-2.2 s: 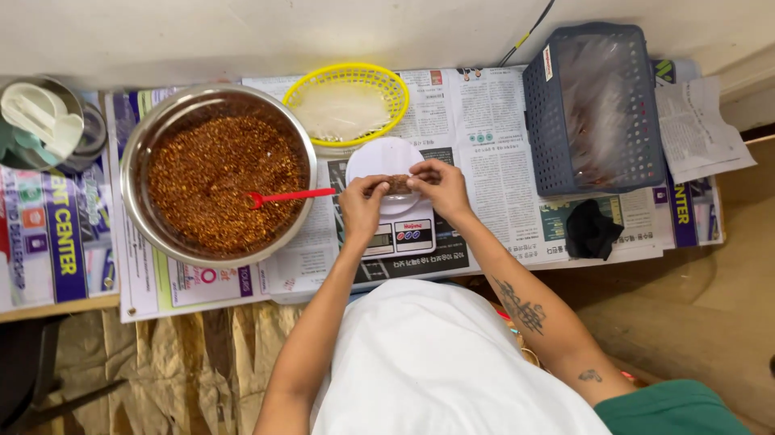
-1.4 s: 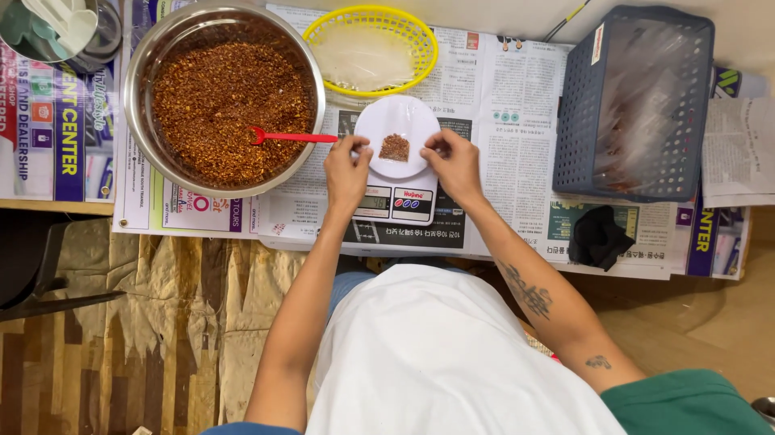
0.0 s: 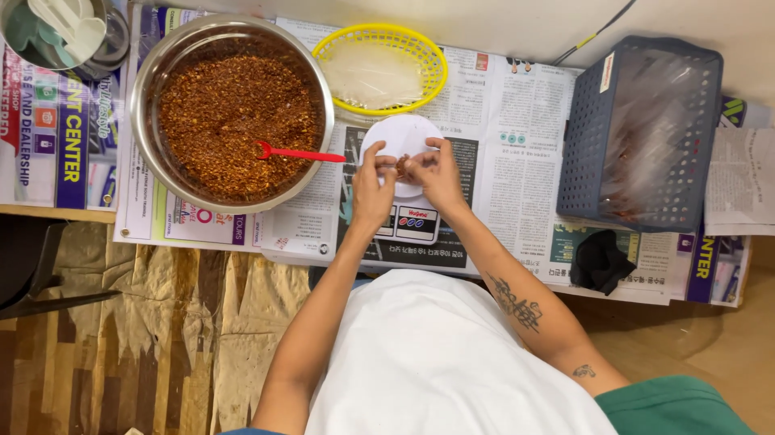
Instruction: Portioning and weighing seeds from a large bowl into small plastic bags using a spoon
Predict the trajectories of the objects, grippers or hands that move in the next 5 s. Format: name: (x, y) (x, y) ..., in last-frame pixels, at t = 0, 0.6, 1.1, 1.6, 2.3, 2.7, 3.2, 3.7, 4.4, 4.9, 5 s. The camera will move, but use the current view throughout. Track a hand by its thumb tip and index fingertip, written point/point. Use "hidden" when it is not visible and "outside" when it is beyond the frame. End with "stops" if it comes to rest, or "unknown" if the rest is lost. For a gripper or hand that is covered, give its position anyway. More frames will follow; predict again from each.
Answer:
red plastic spoon: (300, 153) (300, 159) (316, 148) (284, 140) (257, 162) (278, 159) (302, 125) (280, 182) (267, 181) stops
small clear plastic bag: (403, 164) (270, 162) (207, 137) (221, 139) (225, 162) (223, 162) (185, 126) (187, 129) (304, 167) (392, 168) (401, 173)
left hand: (389, 172)/(383, 142) (284, 181)/(291, 170) (220, 158)/(221, 146) (226, 162)/(223, 149) (227, 177)/(227, 168) (225, 174)/(227, 168) (194, 144)/(198, 126) (199, 142)/(205, 134) (297, 166)/(299, 159) (377, 163)/(380, 159) (386, 168)/(392, 165)
right hand: (408, 163)/(426, 142) (297, 145)/(289, 136) (306, 154)/(299, 149) (243, 128)/(229, 129) (213, 156)/(212, 154) (236, 155)/(238, 153) (272, 126)/(274, 119) (270, 200)/(267, 194) (298, 177)/(309, 150) (406, 164)/(405, 159) (416, 168)/(415, 164)

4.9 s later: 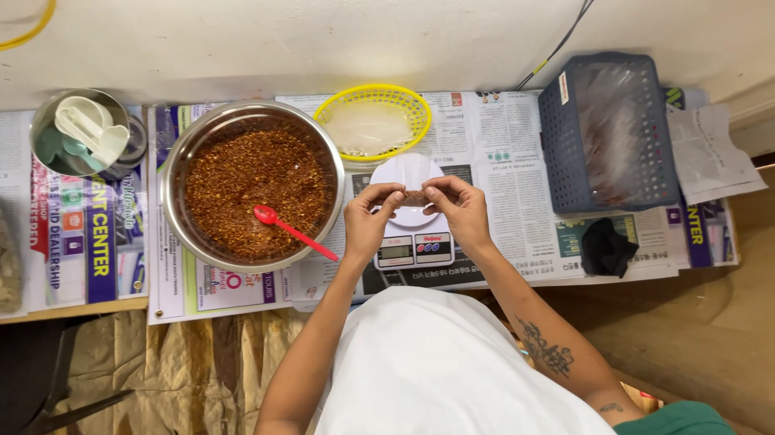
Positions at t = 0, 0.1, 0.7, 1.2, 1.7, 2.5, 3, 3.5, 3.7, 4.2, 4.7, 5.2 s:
red plastic spoon: (295, 232) (295, 232) (295, 232) (295, 232) (295, 232) (295, 232) (295, 232) (300, 217) (316, 190) (325, 198) (331, 193) (309, 176)
small clear plastic bag: (414, 193) (420, 197) (411, 200) (412, 194) (412, 194) (409, 199) (329, 204) (205, 200) (208, 198) (224, 194) (229, 194) (244, 198)
left hand: (402, 191)/(403, 187) (407, 195)/(412, 191) (401, 204)/(399, 203) (382, 233)/(388, 230) (364, 250)/(371, 245) (400, 208)/(389, 183) (342, 211)/(340, 191) (222, 207)/(226, 200) (217, 205)/(225, 200) (233, 206)/(234, 204) (240, 209)/(237, 206) (253, 222)/(249, 210)
right hand: (426, 187)/(424, 183) (432, 190)/(431, 187) (423, 204)/(426, 194) (460, 210)/(458, 214) (480, 212)/(475, 224) (416, 202)/(423, 182) (326, 210)/(321, 202) (303, 226)/(301, 221) (319, 188)/(314, 186) (320, 201)/(318, 199) (320, 198)/(318, 192) (288, 181)/(286, 174)

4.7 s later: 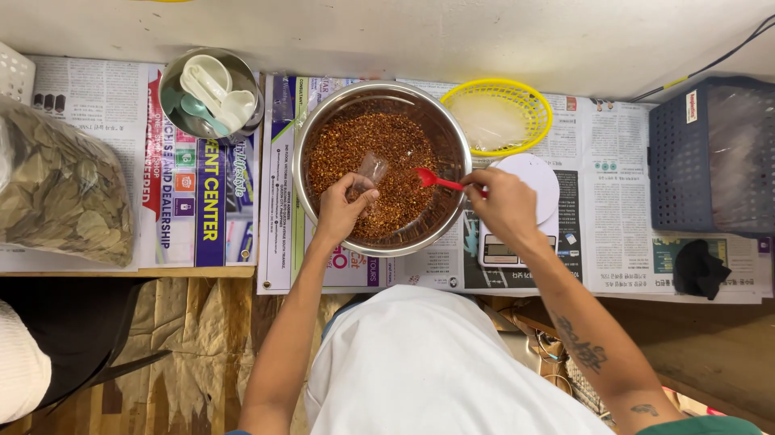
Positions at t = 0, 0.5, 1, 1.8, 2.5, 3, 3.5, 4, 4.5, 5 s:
red plastic spoon: (453, 185) (448, 167) (447, 175) (417, 211) stops
small clear plastic bag: (368, 175) (383, 181) (363, 172) (500, 186) (553, 199) (529, 197) (536, 191) (536, 191) (536, 191) (557, 194)
left hand: (379, 192)/(372, 188) (390, 206)/(384, 194) (365, 174)/(377, 164) (496, 192)/(493, 182) (542, 195)/(545, 191) (522, 197)/(518, 197) (477, 262)/(488, 258) (483, 244)/(486, 231) (507, 206)/(520, 179) (559, 196)/(561, 186)
right hand: (468, 190)/(463, 184) (465, 172)/(462, 165) (465, 183)/(463, 175) (505, 190)/(505, 180) (562, 197)/(563, 190) (535, 199)/(542, 191) (597, 230)/(594, 235) (590, 227)/(584, 232) (566, 199)/(564, 195) (552, 197)/(553, 190)

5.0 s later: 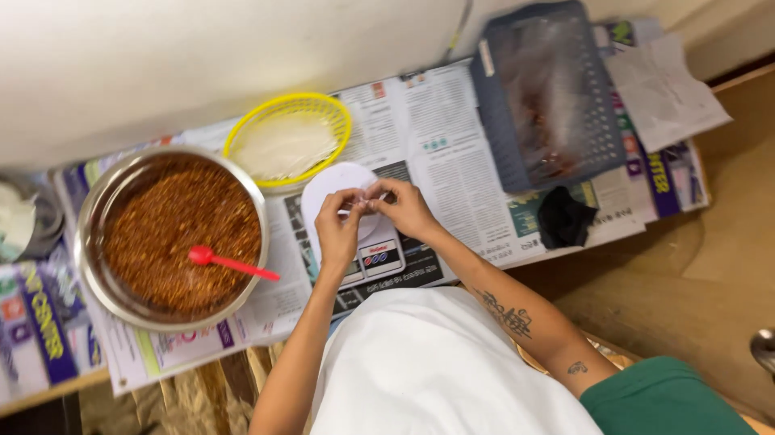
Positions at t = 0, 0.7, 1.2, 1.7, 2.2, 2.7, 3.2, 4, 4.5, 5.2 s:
red plastic spoon: (235, 265) (235, 265) (235, 265) (235, 265) (235, 265) (235, 265) (235, 265) (235, 265) (212, 260) (205, 278)
small clear plastic bag: (366, 201) (574, 105) (531, 109) hidden hidden hidden hidden hidden hidden hidden
small clear plastic bag: hidden hidden hidden hidden hidden hidden hidden (258, 171) (106, 290) (123, 293)
left hand: (363, 204)/(360, 194) (495, 181)/(498, 182) (524, 134)/(526, 136) (545, 119)/(544, 117) (525, 111)/(533, 110) (347, 159)/(349, 153) (285, 146)/(286, 131) (263, 178)/(259, 169) (105, 285)/(113, 286) (123, 287)/(134, 282)
right hand: (367, 203)/(364, 196) (579, 115)/(581, 112) (529, 120)/(535, 107) (519, 125)/(529, 114) (581, 112)/(591, 95) (360, 158)/(355, 154) (307, 139)/(304, 136) (258, 174)/(242, 151) (235, 266)/(227, 254) (211, 280)/(209, 281)

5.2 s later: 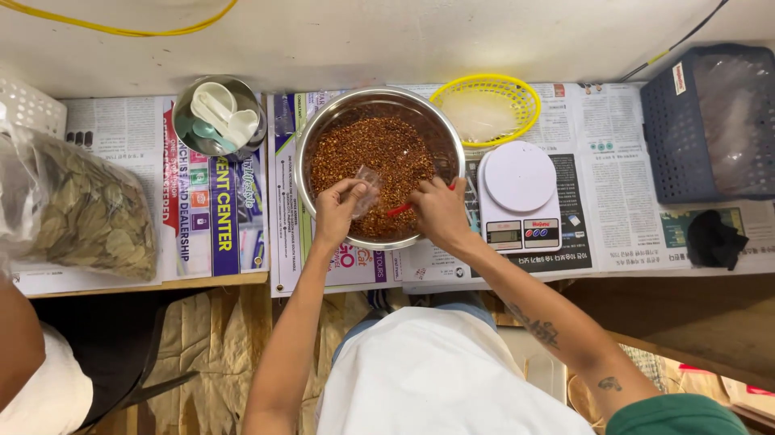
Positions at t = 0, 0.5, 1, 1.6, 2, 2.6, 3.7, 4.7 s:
red plastic spoon: (409, 204) (416, 186) (442, 164) (434, 152) (436, 154) (435, 166) (445, 166) (418, 171)
small clear plastic bag: (363, 192) (348, 193) (361, 182) (368, 187) (370, 184) (370, 187) (369, 182) (380, 188)
left hand: (367, 186)/(374, 185) (354, 184)/(359, 178) (371, 187)/(374, 188) (380, 191)/(377, 188) (376, 184)/(375, 184) (381, 182)/(382, 180) (372, 171)/(369, 170) (393, 196)/(389, 173)
right hand: (417, 206)/(412, 208) (421, 187)/(418, 189) (458, 164)/(451, 162) (452, 151)/(442, 149) (452, 153)/(443, 151) (451, 164)/(443, 162) (466, 165)/(458, 162) (429, 167)/(423, 167)

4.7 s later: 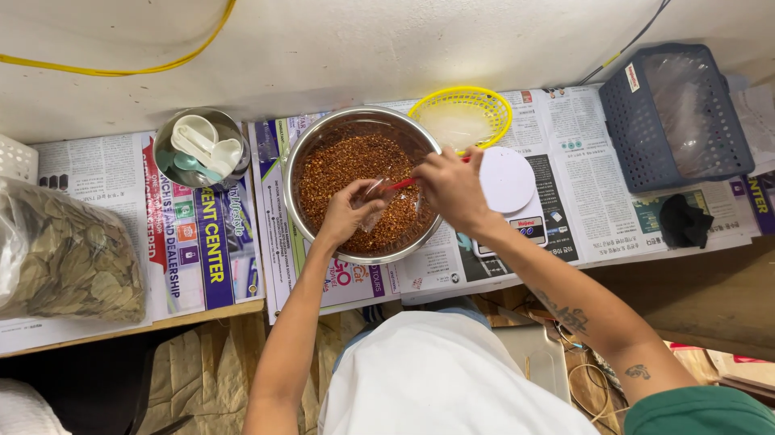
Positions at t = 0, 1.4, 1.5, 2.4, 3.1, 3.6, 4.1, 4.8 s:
red plastic spoon: (409, 182) (425, 171) stops
small clear plastic bag: (373, 203) (371, 196) (379, 187) (427, 181) (501, 186) (499, 179) stops
left hand: (387, 209)/(380, 187) (389, 212)/(380, 178) (389, 216)/(381, 184) (423, 184)/(423, 179) (490, 187)/(487, 175) (478, 217)/(480, 207) (462, 265)/(469, 260) (497, 197)/(478, 170)
right hand: (419, 178)/(414, 178) (374, 212)/(374, 201) (381, 198)/(380, 195) (424, 184)/(423, 175) (511, 183)/(511, 172) (552, 192)/(550, 187) (572, 224)/(568, 227) (512, 186)/(514, 164)

